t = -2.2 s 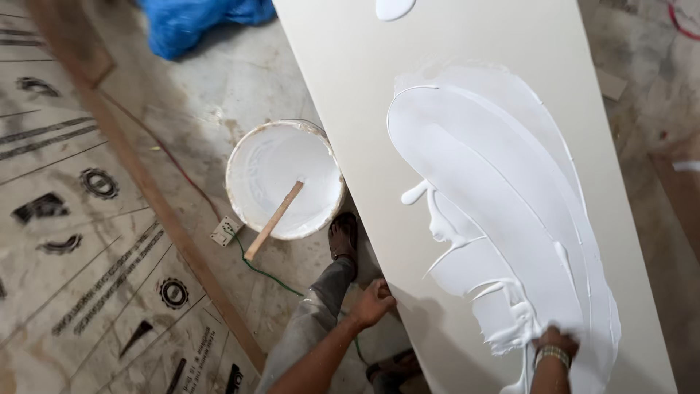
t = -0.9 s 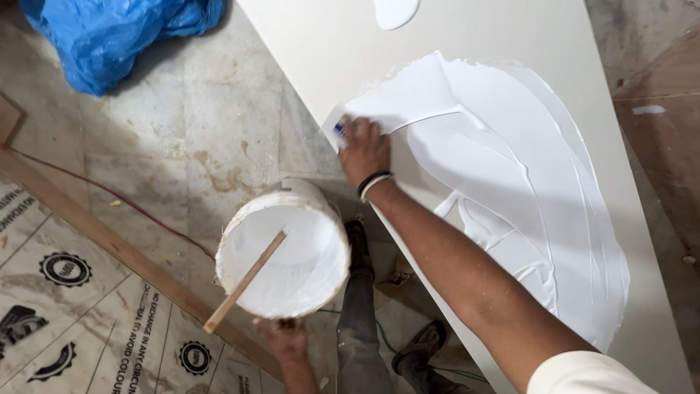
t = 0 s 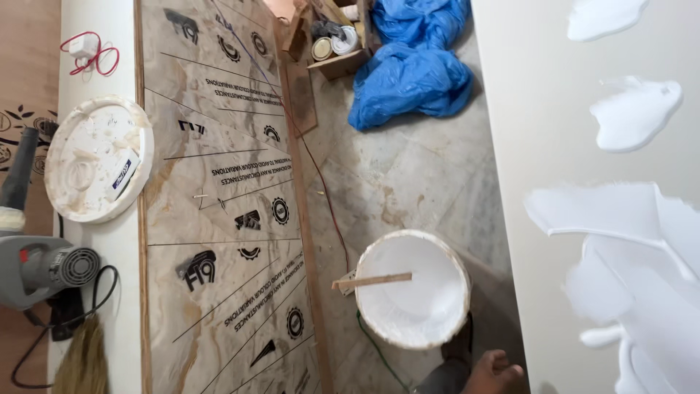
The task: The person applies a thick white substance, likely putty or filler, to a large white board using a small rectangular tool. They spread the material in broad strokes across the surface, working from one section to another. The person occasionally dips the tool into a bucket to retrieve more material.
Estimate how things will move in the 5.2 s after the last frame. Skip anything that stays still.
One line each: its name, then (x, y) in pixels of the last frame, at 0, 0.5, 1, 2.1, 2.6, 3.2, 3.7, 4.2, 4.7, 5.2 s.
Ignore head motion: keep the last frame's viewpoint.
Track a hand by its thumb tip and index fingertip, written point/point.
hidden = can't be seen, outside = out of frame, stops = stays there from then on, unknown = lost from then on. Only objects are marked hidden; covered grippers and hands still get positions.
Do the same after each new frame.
small white rectangular spreader: (515, 190) (497, 177) (600, 171) (679, 215) (532, 249) outside (483, 278) (520, 255) outside outside
left hand: (516, 355)/(499, 344) (513, 302)/(505, 285) (505, 302)/(496, 292) (419, 323)/(417, 313) (409, 342)/(409, 330) (455, 344)/(454, 337) (406, 344)/(403, 341) (409, 365)/(408, 358) (435, 392)/(432, 382) outside/(483, 383)
right hand: (664, 246)/(686, 244) (513, 208)/(520, 185) (587, 196)/(610, 177) (650, 226)/(667, 207) (525, 276)/(527, 248) outside (510, 303)/(504, 280) (528, 275)/(531, 261) outside/(523, 389) unknown

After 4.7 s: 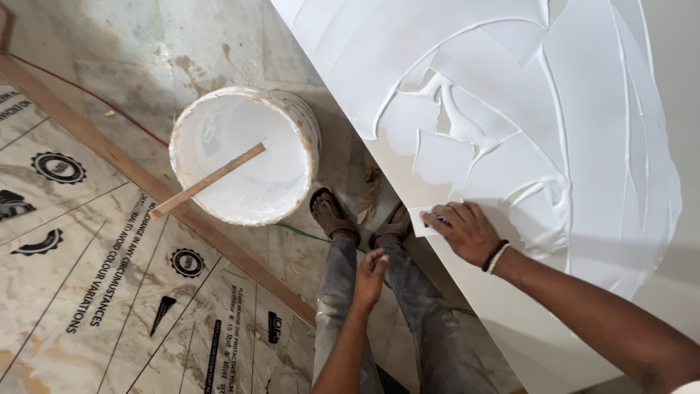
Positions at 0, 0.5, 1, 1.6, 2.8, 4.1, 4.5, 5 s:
small white rectangular spreader: (427, 221) (458, 202) (489, 184) hidden hidden hidden (481, 280) (568, 243)
left hand: (384, 257)/(382, 250) (418, 230)/(415, 217) (373, 263)/(375, 254) (375, 202)/(374, 189) (366, 206)/(366, 190) (384, 236)/(392, 225) (371, 266)/(385, 257) (394, 274)/(402, 267)

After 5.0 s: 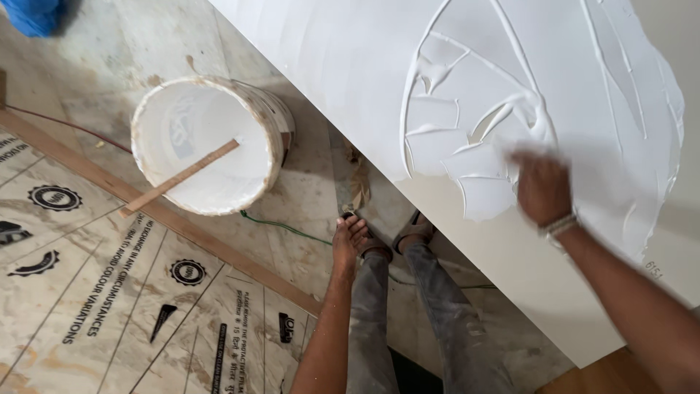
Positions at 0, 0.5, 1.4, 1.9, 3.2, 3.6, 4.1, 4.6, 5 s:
small white rectangular spreader: (510, 155) (406, 53) (551, 66) (412, 170) (480, 155) (562, 253) (584, 131) (459, 158) (524, 318)
left hand: (339, 219)/(355, 217) (341, 229)/(358, 223) (351, 231)/(366, 228) (353, 241)/(370, 237) (394, 226)/(404, 214) (403, 243)/(416, 236) (406, 219)/(419, 212) (357, 270)/(373, 261) (388, 306)/(402, 294)
right hand: (529, 169)/(515, 161) (408, 73)/(408, 59) (560, 82)/(545, 73) (420, 168)/(402, 165) (484, 183)/(466, 170) (581, 260)/(561, 250) (593, 152)/(582, 139) (457, 192)/(463, 184) (542, 319)/(521, 308)

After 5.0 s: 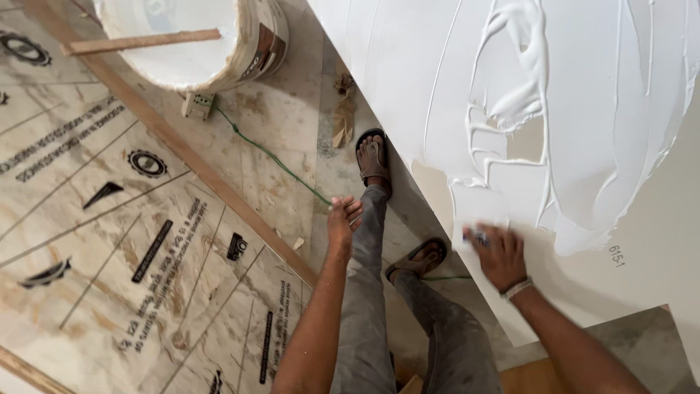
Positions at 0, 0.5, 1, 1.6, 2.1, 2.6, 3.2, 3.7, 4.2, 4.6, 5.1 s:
small white rectangular spreader: (470, 233) (490, 76) (491, 172) (492, 260) (564, 79) (462, 126) (535, 334) (549, 332) (563, 331) (573, 330) (672, 198)
left hand: (333, 198)/(352, 197) (355, 200)/(369, 200) (344, 197)/(361, 198) (381, 229)/(393, 228) (389, 197)/(402, 197) (384, 170)/(403, 164) (422, 275)/(434, 270) (412, 256)/(425, 253) (431, 258)/(443, 253) (446, 266)/(457, 260) (432, 252)/(443, 249)
right hand: (488, 237)/(470, 220) (502, 79)/(495, 71) (461, 68)/(459, 48) (503, 258)/(490, 244) (569, 104)/(561, 93) (481, 132)/(476, 121) (549, 334)/(535, 325) unknown

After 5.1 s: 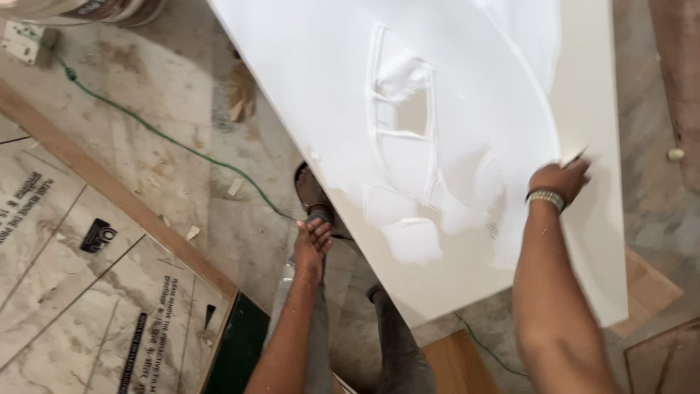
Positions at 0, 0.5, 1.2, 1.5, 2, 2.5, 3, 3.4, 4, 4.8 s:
small white rectangular spreader: (575, 156) (535, 204) (475, 274) (570, 173) (511, 131) (434, 76) (535, 1) (511, 70) (469, 194) (499, 202)
left hand: (297, 223)/(318, 220) (256, 224)/(283, 216) (354, 256)/(371, 248) (346, 230)/(363, 225) (271, 217)/(295, 212) (302, 229)/(325, 222) (289, 205)/(313, 202) (246, 213)/(271, 206) (294, 224)/(320, 218) (236, 232)/(264, 222)

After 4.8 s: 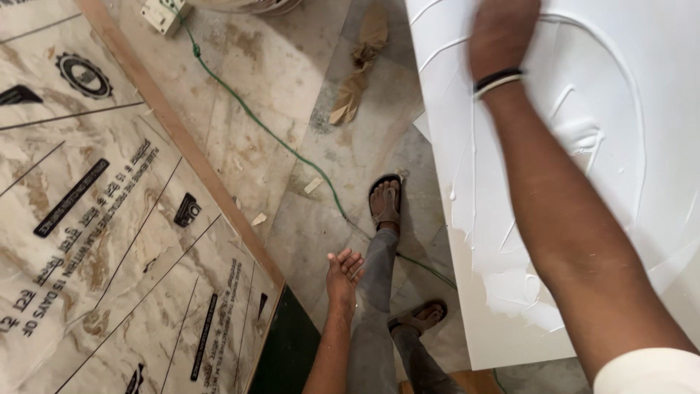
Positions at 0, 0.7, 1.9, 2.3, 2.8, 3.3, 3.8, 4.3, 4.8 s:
small white rectangular spreader: (603, 321) (632, 339) (628, 311) (675, 341) (530, 104) (643, 327) (697, 310) (421, 222) outside
left hand: (330, 259)/(351, 254) (385, 297)/(403, 292) (361, 315)/(382, 305) (389, 321)/(405, 312) (335, 295)/(356, 288) (387, 346)/(402, 330) (455, 342)/(456, 326) (360, 326)/(373, 316) (427, 373)/(434, 353)
right hand: (490, 5)/outside (619, 353)/(624, 338) (619, 319)/(626, 303) (675, 349)/(696, 345) (519, 136)/(526, 111) (631, 345)/(636, 330) (678, 312)/outside (442, 231)/(425, 215) outside

